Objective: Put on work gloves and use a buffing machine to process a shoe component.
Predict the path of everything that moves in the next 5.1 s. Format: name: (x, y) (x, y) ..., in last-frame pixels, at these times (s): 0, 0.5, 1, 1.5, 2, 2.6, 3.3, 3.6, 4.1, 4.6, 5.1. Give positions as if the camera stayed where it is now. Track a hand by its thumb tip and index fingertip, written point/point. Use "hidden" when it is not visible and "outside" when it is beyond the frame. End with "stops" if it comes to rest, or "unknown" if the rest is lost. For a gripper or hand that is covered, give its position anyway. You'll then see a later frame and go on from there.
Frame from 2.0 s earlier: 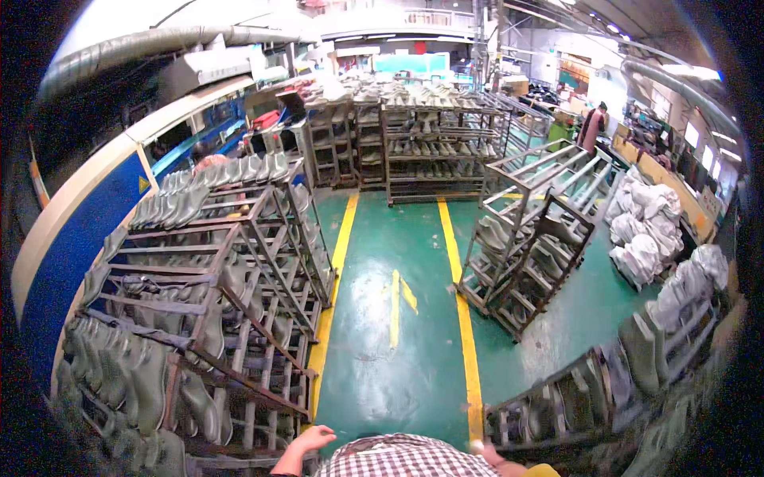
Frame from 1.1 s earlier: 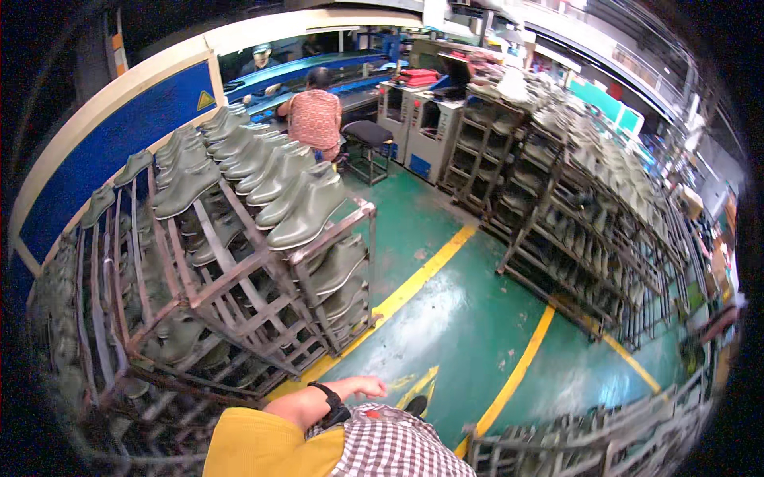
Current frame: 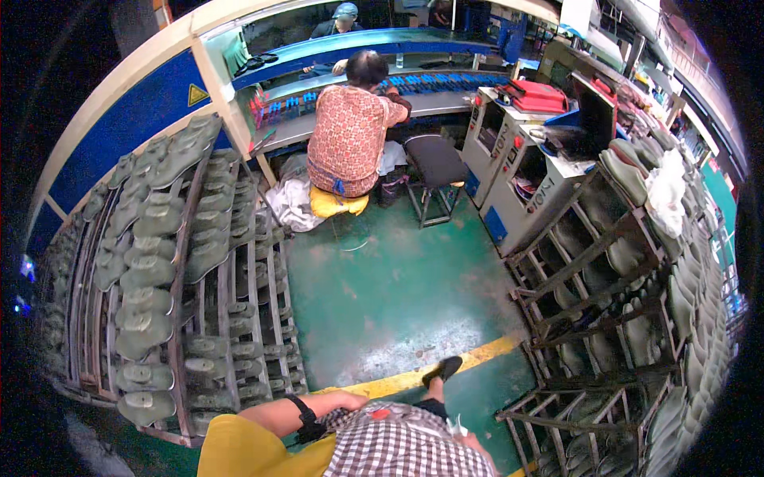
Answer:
white work glove with orange cuff: (457, 429) hidden hidden hidden (514, 180) (521, 191) hidden hidden hidden (484, 189) (501, 120)
black padded stool: (436, 161) (436, 161) (436, 161) (436, 161) (436, 161) (436, 161) (433, 176) (428, 175) hidden hidden hidden
left hand: (361, 416)/(359, 417) (412, 333)/(404, 340) (443, 242)/(430, 250) (471, 196)/(461, 204) (486, 174)/(475, 181) (468, 144)/(454, 154) (440, 160)/(426, 151) (443, 170)/(433, 158) (434, 172)/(430, 175) (456, 158)/(448, 162) (475, 92)/(476, 90)
right hand: (448, 438)/(447, 438) (485, 339)/(483, 340) (509, 257)/(506, 260) (521, 221)/(518, 223) (520, 184)/(518, 183) (515, 190)/(516, 193) (510, 197)/(511, 203) (507, 201)/(508, 206) (496, 201)/(497, 205) (485, 189)/(486, 190) (504, 121)/(505, 120)

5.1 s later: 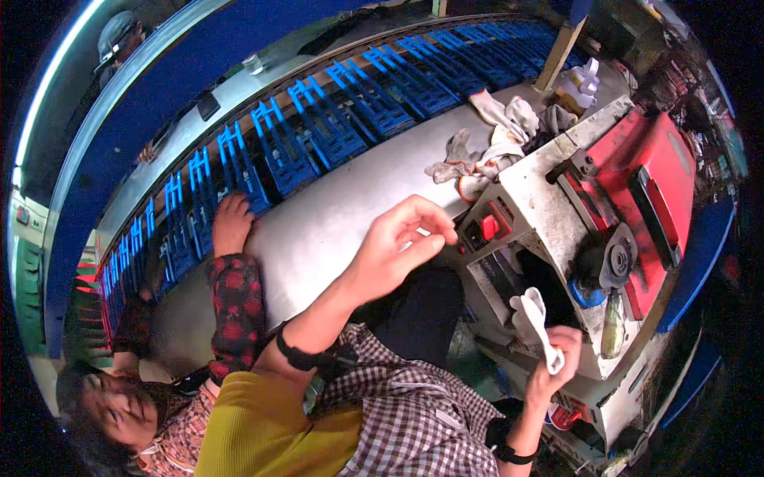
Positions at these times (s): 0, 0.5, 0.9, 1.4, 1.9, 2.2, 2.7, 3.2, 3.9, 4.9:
white work glove with orange cuff: (536, 327) (604, 332) (604, 320) (601, 329) (594, 335) (596, 327) (594, 357) (453, 237) (493, 286) (499, 343)
white work glove with orange cuff: (493, 112) (493, 112) (493, 112) (496, 109) (491, 112) (442, 98) (401, 158) (356, 193) (392, 184) (417, 206)
right hand: (543, 343)/(547, 341) (621, 341)/(628, 338) (619, 326)/(626, 323) (616, 334)/(621, 338) (607, 345)/(616, 339) (611, 334)/(618, 330) (596, 351)/(618, 345) (473, 221)/(458, 216) (531, 272)/(501, 254) (503, 340)/(501, 341)

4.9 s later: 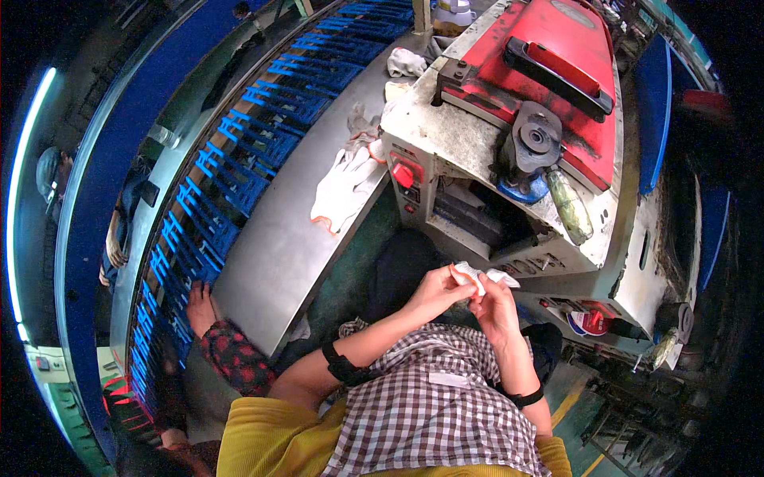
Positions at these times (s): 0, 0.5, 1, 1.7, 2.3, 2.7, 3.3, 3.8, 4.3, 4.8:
white work glove with orange cuff: (480, 278) (445, 259) (444, 244) (471, 248) (483, 261) hidden hidden hidden hidden hidden
red machine lid with black handle: (543, 72) (543, 72) (543, 72) (543, 72) (543, 72) (543, 72) (565, 57) (596, 12) (633, 14) (633, 14)
left hand: (473, 289)/(474, 283) (461, 279)/(455, 276) (458, 263)/(457, 261) (489, 294)/(486, 291) (492, 302)/(496, 297) (499, 327)/(498, 322) (527, 87)/(556, 74) (611, 6)/outside (339, 119)/(321, 104) (415, 258)/(409, 243)
right hand: (482, 274)/(482, 275) (466, 279)/(477, 270) (461, 295)/(456, 270) (499, 243)/(473, 226) (469, 243)/(490, 219) (491, 257)/(480, 253) (444, 201)/(455, 145) (598, 187)/(600, 159) (604, 260)/(607, 239) (429, 256)/(435, 221)

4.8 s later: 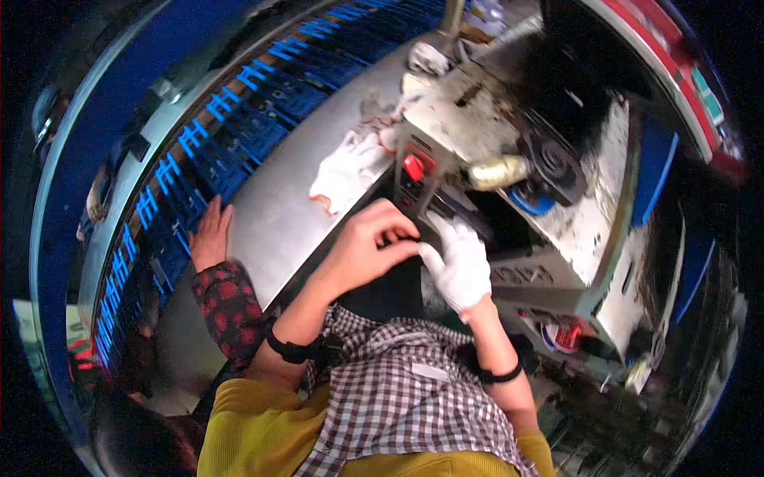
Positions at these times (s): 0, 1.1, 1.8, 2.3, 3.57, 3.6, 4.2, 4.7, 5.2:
white work glove with orange cuff: (347, 172) (347, 172) (367, 191) (475, 264) (489, 292) (490, 289) (474, 271) (463, 286) (465, 280)
left hand: (414, 251)/(411, 235) (478, 314)/(477, 312) (344, 176)/(344, 171) (426, 235)/(432, 230) (437, 242)/(456, 252) (436, 241)/(455, 248) (404, 225)/(465, 235) (417, 228)/(458, 245) (460, 283)/(451, 278)
right hand: (425, 251)/(435, 218) (453, 252)/(453, 245) (470, 268)/(469, 260) (500, 269)/(489, 254) (513, 291)/(497, 278) (514, 290)/(499, 277) (435, 331)/(432, 302) (458, 308)/(451, 295) (465, 287)/(471, 267)

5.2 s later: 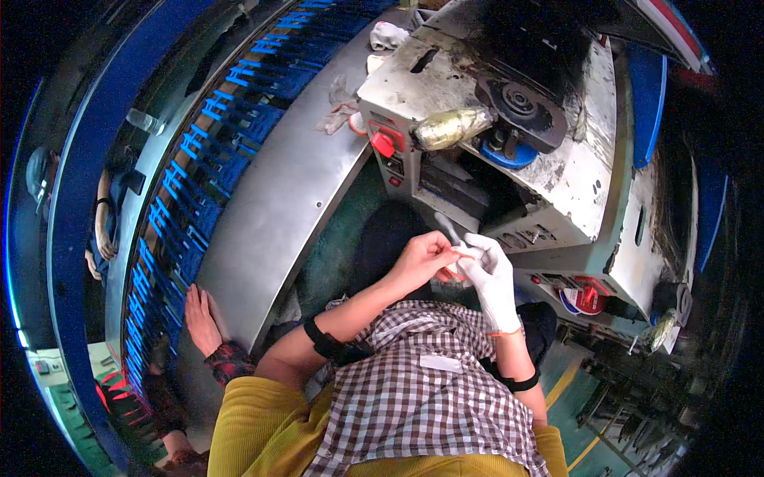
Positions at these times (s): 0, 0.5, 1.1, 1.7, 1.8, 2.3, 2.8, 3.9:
white work glove with orange cuff: (455, 250) (450, 251) (458, 234) (469, 234) (475, 232) (484, 230) (471, 244) hidden
left hand: (459, 255)/(451, 251) (449, 232)/(450, 232) (492, 263)/(492, 259) (502, 279)/(509, 275) (496, 273)/(502, 268) (458, 262)/(450, 250) (467, 278)/(465, 273) (416, 330)/(426, 319)
right hand: (463, 258)/(468, 237) (457, 263)/(452, 239) (471, 229)/(453, 204) (470, 202)/(477, 178) (473, 198)/(481, 190) (522, 202)/(493, 182) (437, 240)/(447, 205) (501, 277)/(501, 288)

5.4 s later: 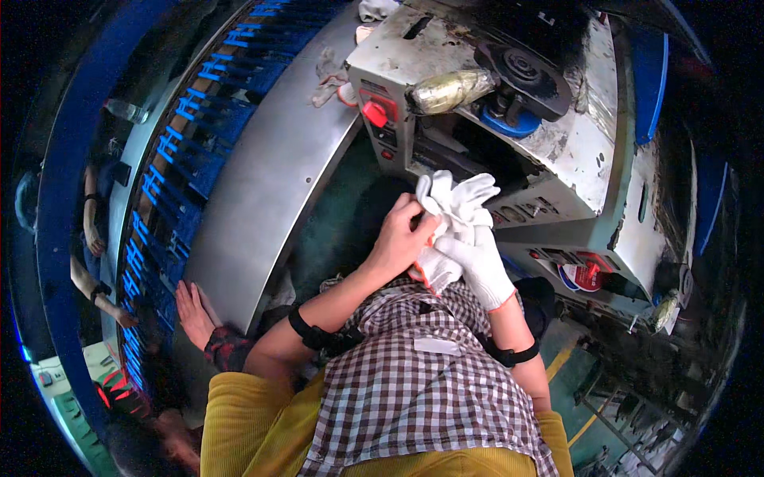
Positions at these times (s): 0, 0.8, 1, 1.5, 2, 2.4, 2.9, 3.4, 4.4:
spare white glove with orange cuff: (466, 197) (484, 239) (487, 248) (437, 180) hidden hidden hidden hidden hidden
spare white glove with orange cuff: (436, 238) (459, 248) (461, 260) (398, 199) (402, 202) stops
left hand: (436, 218)/(436, 207) (459, 245)/(468, 247) (469, 263)/(481, 257) (399, 208)/(395, 192) (404, 216)/(399, 198) (407, 216)/(401, 202) (407, 216)/(400, 197) (394, 197)/(406, 197) (414, 216)/(407, 213)
right hand: (444, 239)/(448, 204) (473, 278)/(494, 241) (480, 276)/(492, 246) (450, 192)/(458, 176) (497, 173)/(508, 163) (504, 179)/(514, 172) (497, 166)/(506, 164) (404, 220)/(405, 214) (422, 219)/(423, 206)

